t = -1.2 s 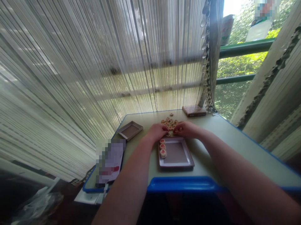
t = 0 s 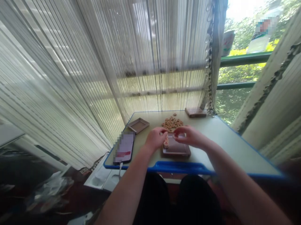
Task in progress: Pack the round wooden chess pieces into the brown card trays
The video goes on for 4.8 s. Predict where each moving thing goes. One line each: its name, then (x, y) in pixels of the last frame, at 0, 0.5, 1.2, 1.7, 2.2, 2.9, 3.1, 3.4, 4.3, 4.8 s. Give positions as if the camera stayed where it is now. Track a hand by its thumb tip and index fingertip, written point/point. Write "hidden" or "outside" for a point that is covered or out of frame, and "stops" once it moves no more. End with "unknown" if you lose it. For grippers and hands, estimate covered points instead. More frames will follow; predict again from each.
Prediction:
round wooden chess piece with red character: (174, 134) (167, 150) (168, 151) (168, 151) (168, 152) (168, 151) (168, 151) (168, 151) (166, 150) (166, 149)
left hand: (167, 133)/(168, 133) (164, 150)/(166, 148) (166, 153)/(169, 152) (166, 153)/(169, 150) (166, 153)/(168, 150) (166, 153)/(168, 150) (167, 153)/(168, 150) (167, 153)/(168, 149) (164, 152)/(167, 149) (160, 147)/(164, 144)
right hand: (176, 139)/(174, 137) (170, 153)/(169, 151) (171, 154)/(168, 153) (170, 154)/(170, 153) (169, 156)/(168, 153) (169, 156)/(168, 152) (170, 156)/(168, 152) (170, 156)/(169, 153) (172, 155)/(171, 147) (171, 153)/(172, 147)

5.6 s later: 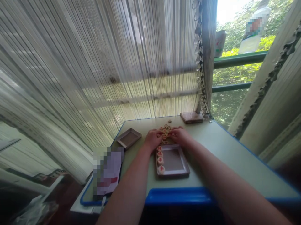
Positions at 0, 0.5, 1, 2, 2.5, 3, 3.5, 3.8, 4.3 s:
round wooden chess piece with red character: hidden hidden (166, 138) (164, 132) (166, 131) (164, 144) (163, 164) (163, 168) (162, 169)
left hand: (162, 136)/(163, 134) (162, 137)/(163, 136) (165, 139)/(164, 138) (167, 133)/(165, 130) (168, 134)/(166, 131) (165, 149)/(164, 143) (163, 173)/(163, 168) (163, 175)/(162, 169) (159, 174)/(161, 171)
right hand: (169, 136)/(167, 136) (167, 136)/(167, 138) (168, 137)/(166, 138) (166, 134)/(165, 130) (167, 133)/(166, 131) (165, 147)/(163, 142) (164, 175)/(162, 167) (164, 178)/(163, 170) (164, 177)/(162, 172)

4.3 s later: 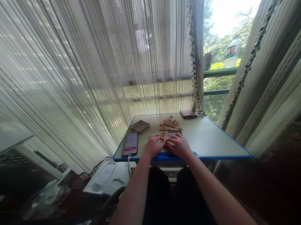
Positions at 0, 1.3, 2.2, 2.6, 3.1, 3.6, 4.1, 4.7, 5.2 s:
round wooden chess piece with red character: hidden hidden hidden hidden hidden hidden (180, 125) (174, 120) (168, 121)
left hand: (164, 142)/(165, 141) (157, 130)/(158, 129) (161, 125)/(161, 126) (163, 122)/(161, 123) (156, 122)/(158, 118) (159, 123)/(161, 121) (162, 126)/(160, 126) (166, 122)/(164, 121) (168, 121)/(167, 122)
right hand: (167, 143)/(166, 142) (172, 129)/(171, 130) (171, 124)/(172, 124) (171, 122)/(172, 123) (182, 121)/(180, 121) (179, 123)/(176, 123) (180, 124)/(180, 126) (174, 121)/(173, 120) (169, 123)/(167, 121)

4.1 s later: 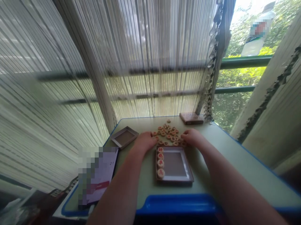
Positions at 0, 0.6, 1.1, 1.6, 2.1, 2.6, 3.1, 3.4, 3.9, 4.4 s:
round wooden chess piece with red character: (182, 137) (174, 131) (165, 134) (165, 133) (170, 147) (167, 148) (167, 150) stops
left hand: (157, 139)/(153, 138) (162, 135)/(159, 133) (166, 135)/(165, 135) (167, 138)/(165, 134) (163, 140)/(163, 137) (163, 140)/(163, 140) (163, 138)/(163, 140) (163, 138)/(163, 140) (160, 136)/(159, 137) (159, 135)/(158, 137)
right hand: (182, 137)/(182, 139) (174, 134)/(174, 132) (167, 137)/(165, 134) (167, 137)/(166, 134) (171, 151)/(171, 149) (168, 154)/(170, 153) stops

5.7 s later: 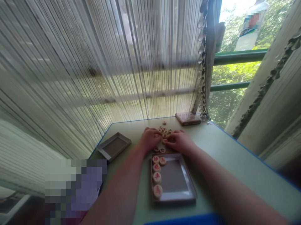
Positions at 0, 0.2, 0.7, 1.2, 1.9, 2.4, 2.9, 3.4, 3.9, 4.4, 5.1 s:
left hand: (161, 137)/(163, 136) (161, 139)/(164, 138) (166, 141)/(165, 139) (168, 139)/(165, 137) (158, 135)/(158, 133) (159, 136)/(160, 135) (156, 134)/(158, 133) (156, 135)/(158, 133) (160, 137)/(163, 135) (162, 134)/(161, 131) (167, 134)/(166, 131)
right hand: (165, 143)/(167, 141) (167, 141)/(169, 141) (166, 141)/(168, 139) (168, 138)/(168, 135) (166, 144)/(167, 140) (172, 136)/(172, 135) (174, 136)/(172, 135) (171, 137)/(170, 136) (171, 138)/(168, 137) (173, 136)/(169, 134) (168, 136)/(167, 132)

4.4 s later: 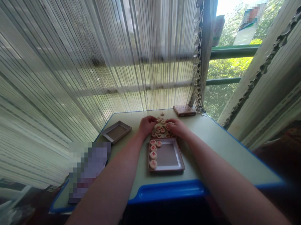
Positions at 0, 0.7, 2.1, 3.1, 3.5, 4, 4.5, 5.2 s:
round wooden chess piece: hidden hidden (168, 128) (167, 128) (165, 120) (165, 120) (165, 120) (165, 128)
left hand: (158, 122)/(158, 120) (163, 121)/(162, 119) (151, 121)/(152, 122) (150, 118)/(151, 116) (167, 123)/(167, 121) (165, 122)/(165, 123) (165, 123)/(165, 124) (160, 123)/(161, 122)
right hand: (168, 124)/(165, 123) (163, 123)/(163, 120) (170, 124)/(171, 124) (167, 129)/(168, 128) (165, 121)/(166, 122) (166, 120)/(165, 118) (167, 122)/(165, 118) (164, 132)/(164, 128)

